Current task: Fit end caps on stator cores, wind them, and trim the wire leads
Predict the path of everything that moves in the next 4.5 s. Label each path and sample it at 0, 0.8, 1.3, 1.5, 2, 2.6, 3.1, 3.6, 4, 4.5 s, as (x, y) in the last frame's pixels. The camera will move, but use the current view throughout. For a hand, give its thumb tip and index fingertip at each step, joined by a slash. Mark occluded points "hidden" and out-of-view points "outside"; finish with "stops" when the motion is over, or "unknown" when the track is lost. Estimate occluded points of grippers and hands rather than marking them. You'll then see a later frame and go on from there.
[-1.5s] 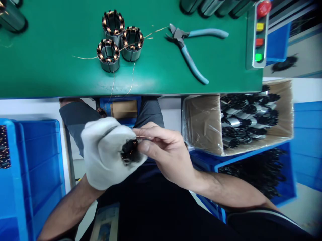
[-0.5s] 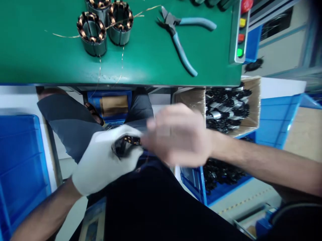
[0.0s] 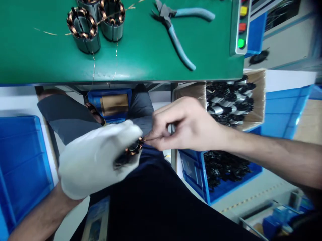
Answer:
copper-wound stator core: (129, 151) (120, 148) (42, 97) (25, 10) outside stops
copper-wound stator core: hidden hidden outside outside outside (121, 106) (123, 127) (123, 144) (120, 144) (106, 137)
left hand: (136, 145)/(138, 130) (124, 139)/(132, 130) (61, 92)/(55, 90) (29, 20)/(4, 1) outside (100, 133)/(111, 128) (115, 129)/(108, 132) (120, 137)/(114, 141) (132, 157)/(123, 119) (113, 144)/(94, 117)
right hand: (135, 154)/(152, 151) (159, 161)/(154, 136) (149, 119)/(152, 117) (133, 142)/(131, 141) (122, 133)/(117, 120) (120, 125)/(107, 89) (122, 145)/(106, 95) (125, 155)/(98, 103) (123, 153)/(98, 98) (140, 111)/(139, 99)

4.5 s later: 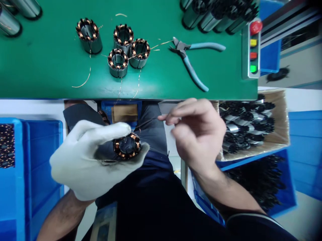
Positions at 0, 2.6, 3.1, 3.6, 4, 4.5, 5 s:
copper-wound stator core: (127, 145) (142, 153) (117, 112) (90, 70) (94, 60) stops
copper-wound stator core: (8, 21) (8, 21) (8, 21) (8, 21) outside (138, 138) (160, 119)
left hand: (131, 152)/(118, 127) (148, 158)/(149, 141) unknown
right hand: (164, 127)/(164, 118) (159, 161)/(180, 165) (160, 153)/(176, 161) (155, 140)/(148, 140) (150, 152)/(146, 154) (135, 144)/(120, 116) (163, 119)/(147, 104)

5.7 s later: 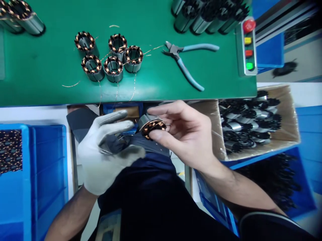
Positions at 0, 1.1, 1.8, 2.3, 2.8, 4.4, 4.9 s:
copper-wound stator core: (151, 127) (149, 138) (143, 139) (130, 147) (124, 142) (140, 149) (139, 151)
left hand: (136, 136)/(129, 128) (124, 126)/(122, 126) (144, 160)/(128, 126) (138, 147)/(130, 128) (146, 141)/(128, 132) (147, 160)/(152, 152) unknown
right hand: (144, 134)/(147, 114) (146, 145)/(144, 119) (139, 152)/(138, 115) (158, 121)/(159, 124) (140, 138)/(145, 135) (154, 161)/(157, 164) (157, 153)/(160, 164)

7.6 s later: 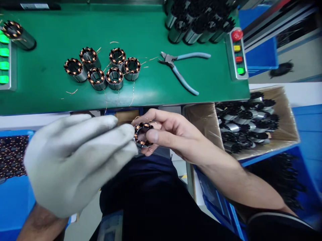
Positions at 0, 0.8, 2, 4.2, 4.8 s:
copper-wound stator core: (144, 135) (155, 139) (132, 154) (141, 171) (141, 160)
left hand: (123, 153)/(124, 142) (126, 132)/(127, 139) (135, 149)/(133, 137) (147, 161)/(152, 150) (148, 163)/(152, 148)
right hand: (141, 142)/(134, 128) (153, 143)/(145, 111) (147, 133)/(149, 136) (154, 170)/(167, 168) (159, 172)/(173, 169)

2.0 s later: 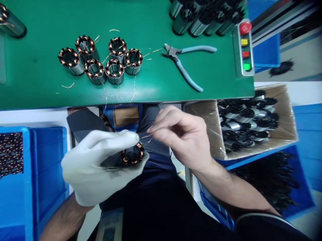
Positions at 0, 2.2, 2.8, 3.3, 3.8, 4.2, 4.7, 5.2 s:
copper-wound stator core: (132, 153) (141, 171) (142, 159) (137, 153) (2, 92) (54, 71) stops
copper-wound stator core: (11, 21) (11, 21) (11, 21) (11, 21) (11, 21) outside (109, 122) (139, 131)
left hand: (136, 148)/(134, 136) (148, 161)/(153, 149) (149, 162)/(153, 147) (150, 155)/(153, 151) (43, 97)/outside (16, 49)/outside (116, 134)/(64, 70) unknown
right hand: (149, 131)/(151, 135) (156, 170)/(169, 168) (161, 173)/(176, 170) (157, 162)/(168, 165) (156, 145)/(151, 143) (144, 167)/(139, 171) (133, 124)/(124, 93) (138, 133)/(130, 116)

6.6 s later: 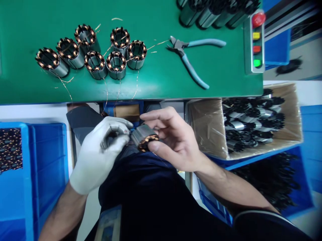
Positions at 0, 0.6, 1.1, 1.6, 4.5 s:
copper-wound stator core: (144, 137) (136, 145) (130, 142) (124, 138) (144, 151)
left hand: (124, 130)/(124, 133) (137, 145)/(134, 116) unknown
right hand: (147, 150)/(143, 120) (135, 162)/(131, 136) (152, 140)/(154, 129) (138, 146)/(145, 134) (156, 162)/(177, 161)

